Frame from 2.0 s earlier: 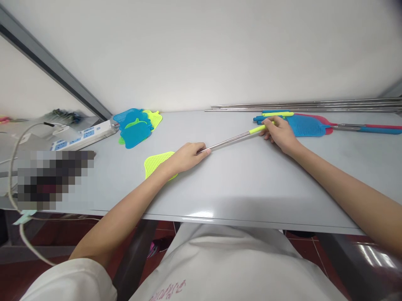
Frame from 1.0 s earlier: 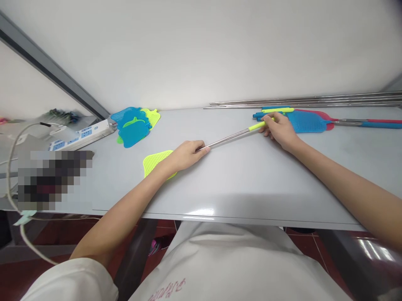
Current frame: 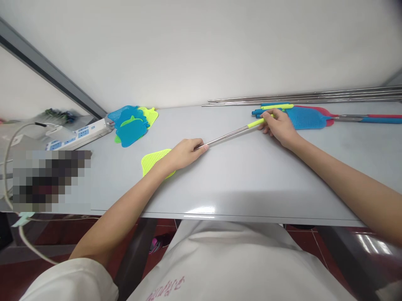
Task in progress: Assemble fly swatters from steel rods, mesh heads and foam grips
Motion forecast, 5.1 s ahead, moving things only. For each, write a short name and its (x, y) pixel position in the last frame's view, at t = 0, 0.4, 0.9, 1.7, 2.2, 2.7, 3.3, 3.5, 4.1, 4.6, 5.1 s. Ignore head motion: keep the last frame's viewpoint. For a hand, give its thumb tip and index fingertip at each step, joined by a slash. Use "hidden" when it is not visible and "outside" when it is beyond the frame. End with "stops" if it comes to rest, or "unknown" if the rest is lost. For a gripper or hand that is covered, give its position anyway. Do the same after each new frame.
yellow fly swatter with steel shaft: (209, 144) (209, 144) (206, 143) (203, 142) (200, 142) (199, 143) (195, 150) (195, 150) (190, 146) (192, 148) (184, 154)
left hand: (209, 146)/(201, 155) (208, 145)/(201, 155) (203, 145)/(199, 153) (200, 145)/(197, 151) (199, 145)/(196, 150) (199, 144)/(195, 153) (208, 146)/(204, 156) (207, 147)/(204, 156) (211, 145)/(207, 149) (211, 148)/(205, 151) (207, 152)/(200, 159)
right hand: (262, 113)/(261, 117) (262, 113)/(262, 119) (264, 110)/(265, 124) (252, 120)/(262, 126) (251, 122)/(261, 129) (250, 123)/(260, 129) (236, 133)/(247, 139) (235, 135)/(248, 141) (235, 140)/(241, 148) (242, 146)/(241, 149) (227, 162)/(235, 173)

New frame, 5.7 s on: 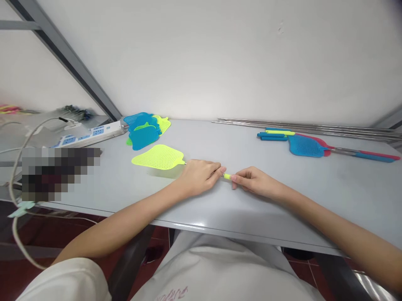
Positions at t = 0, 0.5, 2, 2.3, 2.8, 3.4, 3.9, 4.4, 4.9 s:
yellow fly swatter with steel shaft: (200, 168) (214, 159) (224, 159) (224, 160) (217, 149) (220, 143) (232, 145) (234, 150) (231, 151)
left hand: (224, 169)/(214, 177) (199, 139)/(197, 134) (202, 152)/(202, 147) (200, 150)/(202, 147) (172, 120)/(185, 123) (226, 125)/(222, 139) (238, 129)/(228, 144) (239, 133)/(228, 149) (238, 135)/(226, 151)
right hand: (231, 177)/(234, 191) (244, 162)/(248, 171) (245, 165)/(255, 178) (246, 166)/(255, 179) (242, 163)/(247, 175) (233, 165)/(232, 180) (241, 166)/(240, 182) (242, 170)/(243, 187) (241, 171)/(241, 189)

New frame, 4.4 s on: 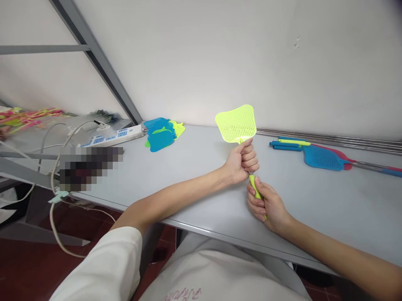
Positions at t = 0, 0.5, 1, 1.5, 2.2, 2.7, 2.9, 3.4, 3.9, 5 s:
yellow fly swatter with steel shaft: (246, 156) (243, 157) (226, 161) (226, 163) (226, 164) (228, 162) (230, 161) (248, 142) (276, 123) hidden
left hand: (252, 140)/(240, 155) (250, 143)/(238, 157) (235, 151)/(225, 169) (235, 151)/(225, 169) (235, 152)/(223, 167) (235, 151)/(226, 163) (234, 150)/(233, 159) (240, 154)/(244, 159) (187, 135)/(183, 133) (185, 139)/(176, 133)
right hand: (253, 177)/(253, 194) (252, 178)/(252, 195) (245, 185)/(247, 205) (244, 185)/(247, 206) (245, 181)/(249, 202) (244, 180)/(247, 199) (246, 175)/(247, 193) (259, 158)/(257, 170) (286, 142)/(281, 142) unknown

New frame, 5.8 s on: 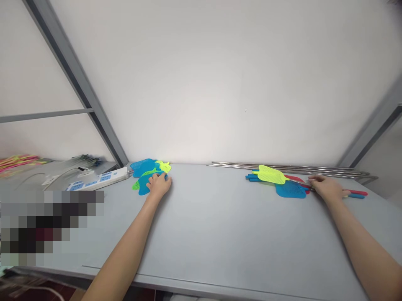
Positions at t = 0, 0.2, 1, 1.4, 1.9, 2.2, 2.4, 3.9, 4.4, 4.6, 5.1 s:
yellow fly swatter with steel shaft: (302, 184) (302, 185) (302, 190) (305, 196) stops
long steel rod: hidden hidden hidden hidden (293, 168) (292, 159) (284, 157) (203, 183) (204, 181) (207, 180) (217, 175)
left hand: (170, 177)/(166, 174) (170, 177)/(167, 174) (171, 178)/(167, 175) (171, 179)/(167, 174) (171, 179)/(167, 174) (171, 179)/(168, 174) (173, 173)/(170, 169) (135, 178)/(137, 175) (140, 178)/(138, 174) (144, 175)/(140, 172) (141, 164)/(152, 162)
right hand: (311, 181)/(311, 181) (313, 182)/(307, 180) (307, 177)/(301, 175) (299, 176)/(300, 174) (299, 171)/(299, 173) (304, 161)/(303, 162) (302, 159)/(300, 160) (290, 181)/(298, 192) (297, 177)/(302, 188) (300, 175)/(304, 187) (311, 175)/(312, 185)

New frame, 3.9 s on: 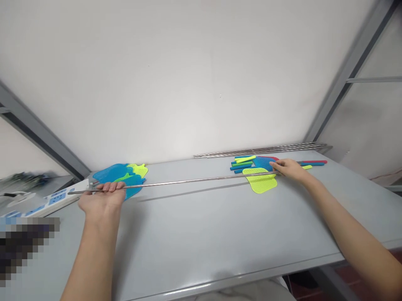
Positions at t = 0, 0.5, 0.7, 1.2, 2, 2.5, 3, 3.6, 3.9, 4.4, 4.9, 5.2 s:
long steel rod: (185, 181) (186, 179) (189, 177) (200, 170) (244, 163) (261, 166) (273, 168) (279, 170) stops
left hand: (98, 193)/(98, 190) (105, 192)/(100, 188) (110, 188)/(103, 185) (101, 175)/(116, 170) (143, 170)/(145, 169) (165, 174)/(170, 176) (199, 183)/(207, 181) (210, 196)/(213, 204) (212, 202)/(208, 215) (210, 203)/(208, 215) (217, 208)/(214, 220) (216, 205)/(213, 219)
right hand: (269, 163)/(276, 172) (274, 158)/(278, 167) (276, 156)/(280, 166) (285, 155)/(286, 163) (320, 147)/(312, 152) (301, 152)/(301, 149) (282, 157)/(289, 157) (298, 150)/(304, 153) (294, 152)/(301, 155) (286, 156)/(294, 161) (273, 161)/(282, 167) (275, 159)/(283, 166)

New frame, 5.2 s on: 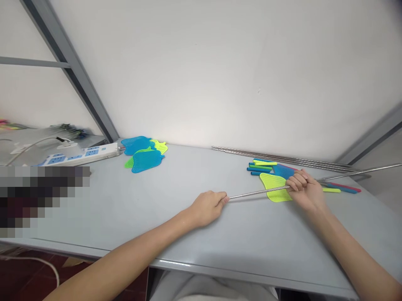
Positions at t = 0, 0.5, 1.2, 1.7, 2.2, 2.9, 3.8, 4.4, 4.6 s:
long steel rod: (306, 183) (310, 185) (310, 184) (309, 183) (308, 186) (302, 191) (305, 184) stops
left hand: (227, 198)/(221, 210) (230, 197)/(227, 202) (228, 192)/(223, 202) (227, 190)/(217, 200) (225, 193)/(216, 204) (226, 198)/(219, 210) (232, 198)/(224, 210) (233, 202)/(227, 210) (232, 202)/(226, 210)
right hand: (300, 171)/(308, 180) (313, 169)/(320, 177) (317, 172)/(329, 178) (317, 171)/(328, 177) (302, 173)/(310, 182) (285, 179)/(292, 189) (294, 171)/(299, 181) stops

